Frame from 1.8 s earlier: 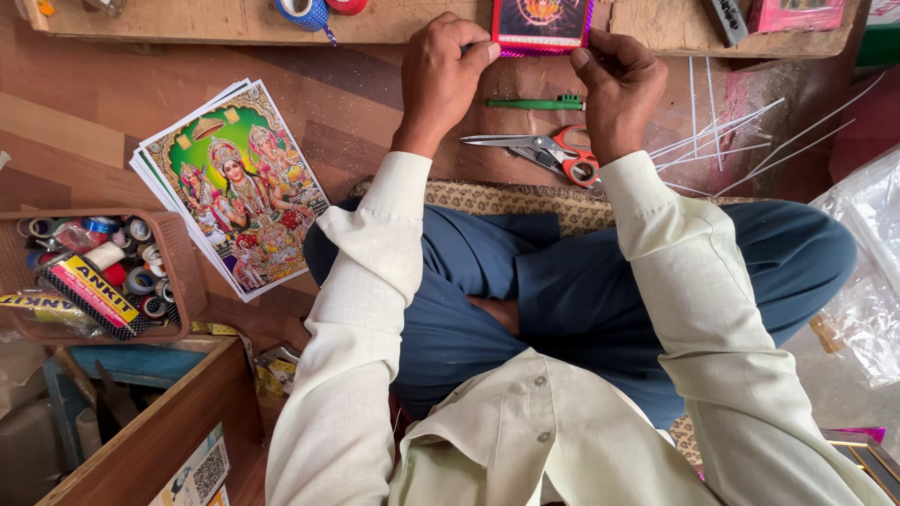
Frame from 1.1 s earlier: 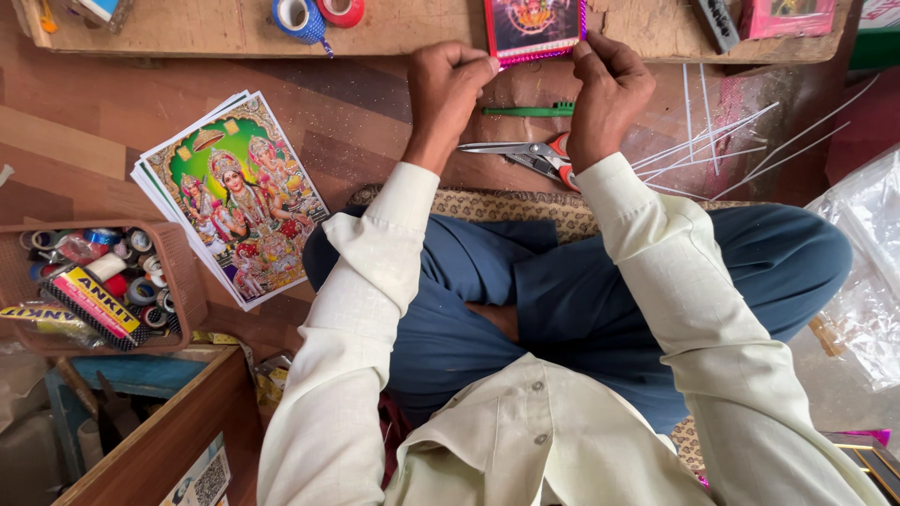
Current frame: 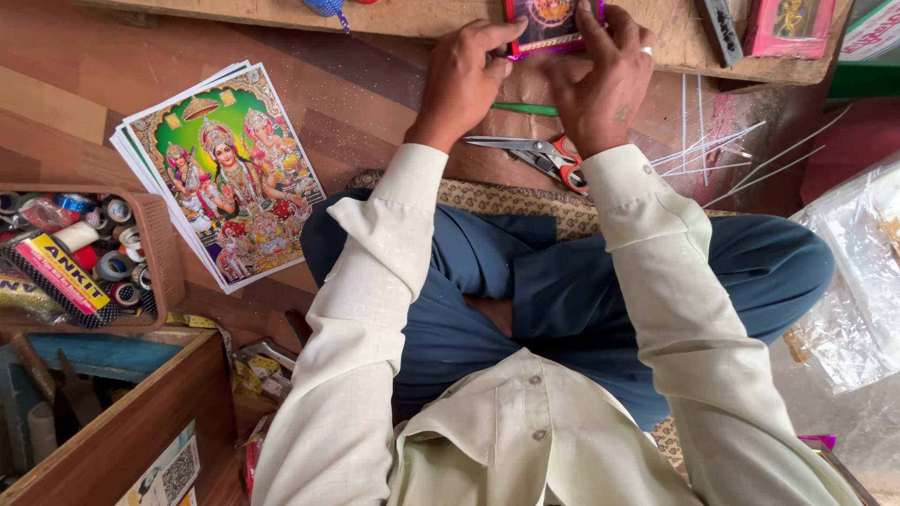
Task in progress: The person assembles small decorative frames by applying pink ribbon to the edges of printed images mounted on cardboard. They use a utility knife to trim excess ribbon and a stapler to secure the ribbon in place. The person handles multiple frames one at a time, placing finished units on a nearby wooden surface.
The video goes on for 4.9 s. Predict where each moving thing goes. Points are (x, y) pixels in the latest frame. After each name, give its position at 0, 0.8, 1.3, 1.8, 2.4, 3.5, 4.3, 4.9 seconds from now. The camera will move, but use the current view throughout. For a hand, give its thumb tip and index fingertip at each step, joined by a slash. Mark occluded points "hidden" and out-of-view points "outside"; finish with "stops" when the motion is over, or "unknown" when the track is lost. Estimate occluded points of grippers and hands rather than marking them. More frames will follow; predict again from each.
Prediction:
small deity picture with magenta border: (551, 20) (531, 5) (529, 18) (529, 18) (535, 31) (554, 16) (548, 11) outside
roll of shiny pink ribbon tape: (496, 55) (574, 90) (503, 74) (435, 58) (437, 55) hidden (478, 56) (550, 94)
left hand: (506, 60)/(523, 18) (593, 101)/(593, 46) (484, 92)/(460, 95) (461, 62)/(449, 39) (468, 51)/(458, 46) (495, 54)/(496, 54) (487, 61)/(503, 22) (571, 102)/(561, 41)
right hand: (547, 62)/(579, 2) (620, 21)/(628, 7) (596, 33)/(617, 25) (597, 77)/(607, 39) (593, 58)/(604, 55) (498, 44)/outside (528, 55)/outside outside

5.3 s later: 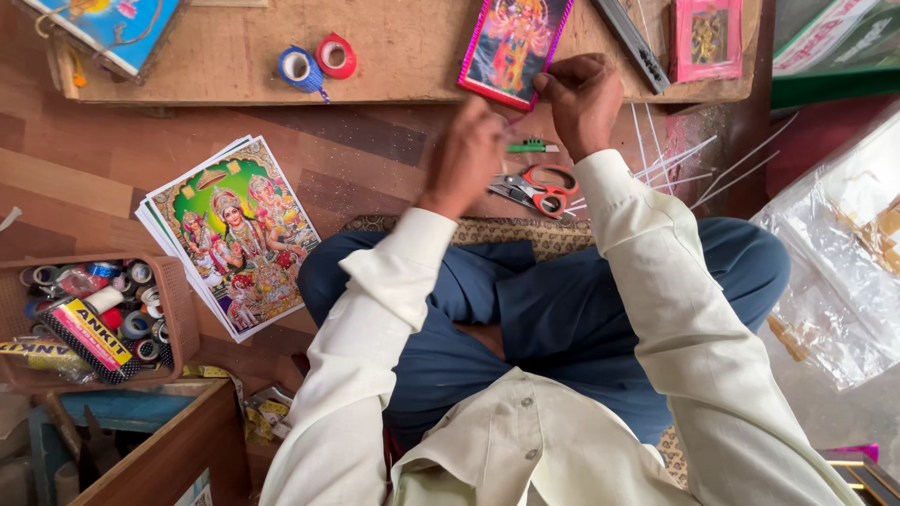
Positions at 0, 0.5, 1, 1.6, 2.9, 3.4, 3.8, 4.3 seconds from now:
small deity picture with magenta border: (515, 42) (512, 52) (501, 71) (504, 79) (497, 66) (497, 70) (497, 46) (501, 35)
roll of shiny pink ribbon tape: (479, 114) (434, 89) (450, 121) (445, 112) (449, 117) (455, 111) (458, 112) (464, 102)
left hand: (507, 136)/(495, 133) (455, 92)/(429, 73) (476, 123)/(459, 104) (472, 106)/(459, 102) (470, 110)/(449, 70) (468, 109)/(477, 74) (469, 105)/(477, 75) (477, 103)/(479, 73)
right hand: (541, 77)/(553, 69) (537, 82)/(554, 76) (559, 98)/(551, 66) (541, 100)/(546, 91) (478, 105)/(532, 46) (509, 105)/(527, 51) (561, 111)/(553, 98) (541, 190)/(549, 157)

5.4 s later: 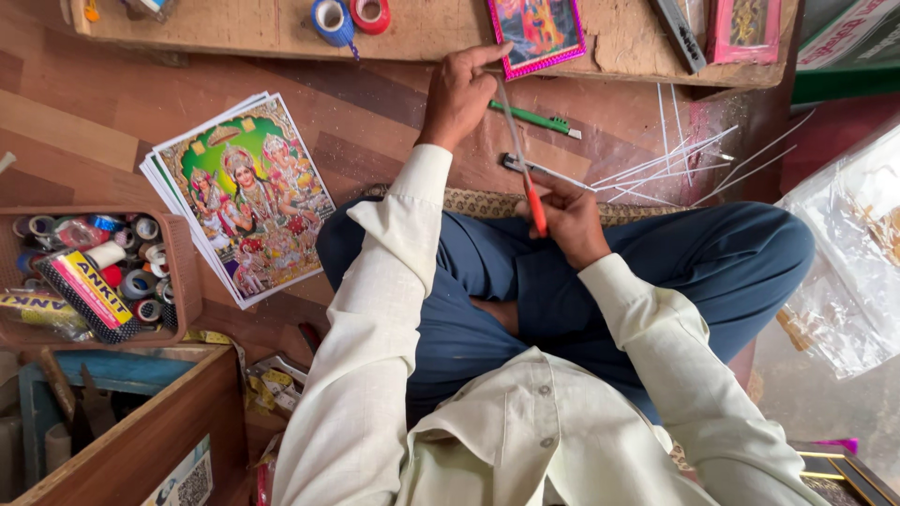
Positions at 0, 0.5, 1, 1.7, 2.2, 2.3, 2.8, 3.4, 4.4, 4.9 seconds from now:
small deity picture with magenta border: (536, 29) (533, 16) (530, 5) outside hidden hidden hidden hidden hidden hidden
orange-handled scissors: (523, 166) (530, 165) (558, 98) stops
small pink frame with gold figure: (744, 25) (744, 25) (744, 25) (744, 25) (744, 25) (744, 25) (744, 17) (611, 33) (500, 49) (502, 61)
silver and black utility knife: (517, 164) (517, 164) (517, 164) (517, 164) (517, 164) (517, 164) (517, 164) hidden (538, 175) (717, 125)
left hand: (483, 78)/(506, 42) (507, 80)/(512, 51) (465, 48)/(465, 4) (471, 34)/(453, 2) (463, 40)/outside (465, 41)/outside (453, 15)/outside (537, 55)/(551, 38) (504, 27)/(518, 12) (492, 24)/(531, 18)
right hand: (526, 207)/(530, 179) (548, 175)/(551, 157) (498, 76)/(557, 26) outside outside (581, 9)/outside (719, 45)/(779, 23) (596, 88)/(636, 39) (545, 192)/(561, 175) (680, 116)/(696, 112)

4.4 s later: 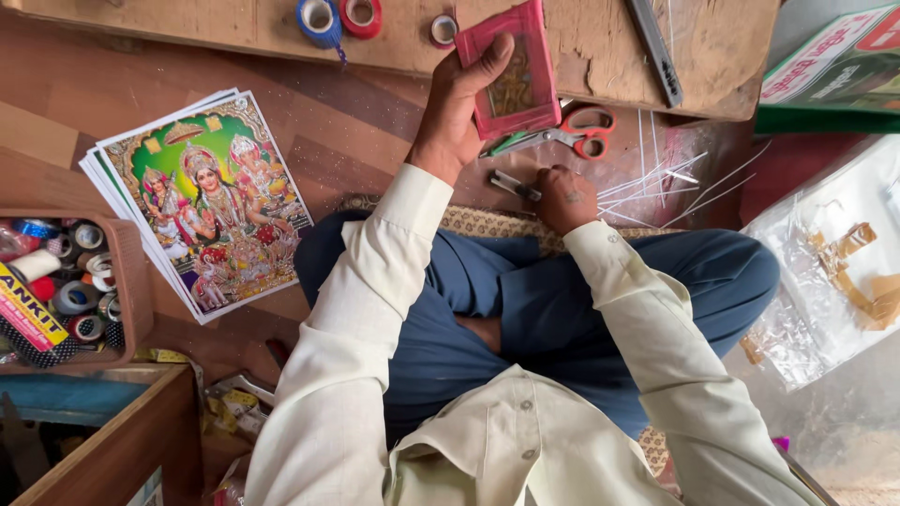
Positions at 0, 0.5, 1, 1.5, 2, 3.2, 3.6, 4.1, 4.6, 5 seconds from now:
small pink frame with gold figure: (509, 73) (515, 88) (519, 85) (539, 84) (559, 94) (532, 98) (531, 107) stops
silver and black utility knife: (516, 187) (704, 159) (683, 161) (600, 143) (610, 149) (691, 148) (641, 137) (632, 133) (642, 135) (642, 133)
left hand: (502, 44)/(514, 29) (491, 40)/(530, 37) (481, 36)/(518, 44) (518, 54)/(535, 28) (547, 112)/(565, 71) (500, 45)/(534, 59) (521, 56)/(537, 64) (526, 59)/(532, 63) (522, 57)/(538, 61) (523, 57)/(540, 64)
right hand: (523, 205)/(539, 189) (669, 146)/(683, 143) (692, 126)/(640, 149) (575, 120)/(566, 115) (578, 132)/(582, 109) (663, 101)/(678, 111) (624, 83)/(615, 51) (614, 77)/(603, 55) (635, 82)/(616, 55) (640, 80)/(616, 53)

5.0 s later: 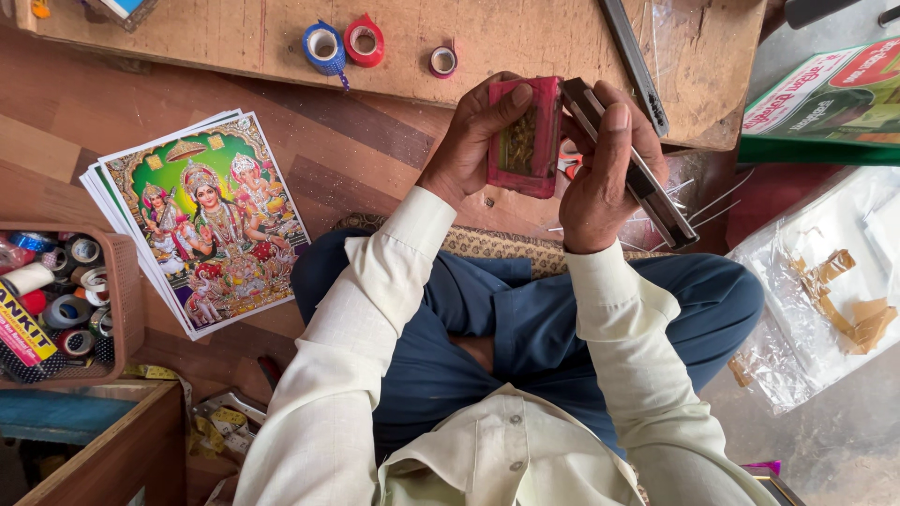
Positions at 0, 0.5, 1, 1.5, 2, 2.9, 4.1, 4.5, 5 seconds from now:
small pink frame with gold figure: (525, 136) (526, 135) (525, 133) (526, 133) (525, 132) (532, 132) (544, 157) (543, 163) (535, 167)
silver and black utility knife: (629, 163) (629, 161) (627, 162) (625, 164) (618, 166) (630, 159) (652, 173) (658, 176) (648, 177)
left hand: (518, 88)/(534, 95) (517, 88)/(531, 92) (518, 88)/(534, 92) (518, 82)/(535, 86) (516, 88)/(535, 90) (524, 101)/(533, 88) (559, 170)/(566, 130) (561, 174)/(562, 140) (559, 172)/(559, 141)
right hand: (627, 113)/(605, 87) (621, 112)/(602, 87) (629, 115)/(603, 93) (626, 116)/(601, 94) (612, 116)/(600, 95) (612, 116)/(599, 98) (577, 147)/(589, 130) (584, 151)/(594, 134) (572, 149)/(582, 135)

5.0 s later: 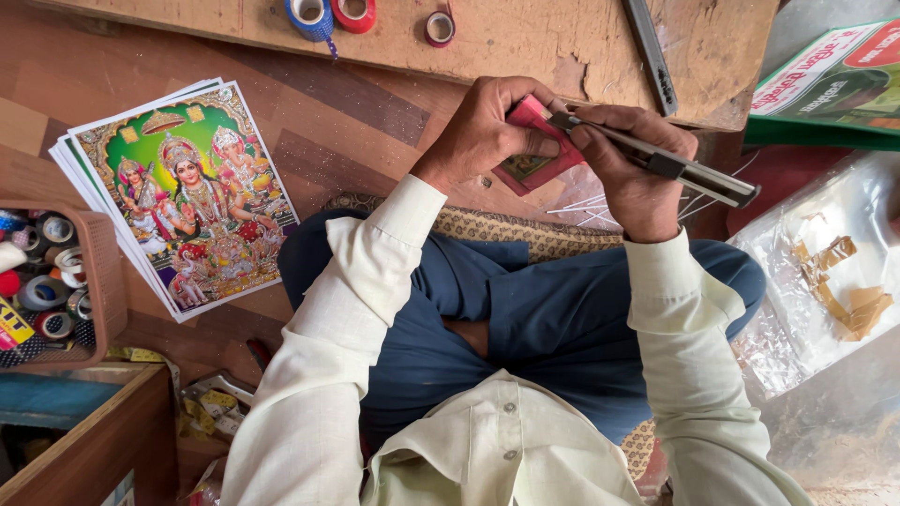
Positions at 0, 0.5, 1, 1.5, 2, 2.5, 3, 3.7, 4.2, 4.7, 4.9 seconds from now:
small pink frame with gold figure: (536, 146) (532, 162) (531, 193) (508, 346) (497, 405) (489, 408) (488, 404) (479, 401) stops
silver and black utility knife: (655, 159) (662, 168) (646, 194) (625, 343) (612, 399) (645, 411) (585, 396) (572, 412) (572, 391) (579, 395) (583, 394)
left hand: (561, 152)/(562, 118) (559, 164)/(560, 137) (555, 192)/(563, 166) (526, 310)/(528, 306) (508, 371)/(505, 368) (505, 412)/(505, 373) (492, 396)/(492, 358) (475, 380)/(485, 358) (476, 363)/(485, 346) (479, 369)/(486, 356) (476, 370)/(482, 356)
right hand: (576, 128)/(587, 113) (583, 143)/(593, 133) (585, 178)/(586, 167) (570, 329)/(565, 320) (552, 387)/(554, 378) (609, 394)/(584, 365) (518, 391)/(515, 364) (503, 393)/(503, 380) (507, 376)/(503, 361) (514, 382)/(513, 369) (520, 383)/(518, 372)

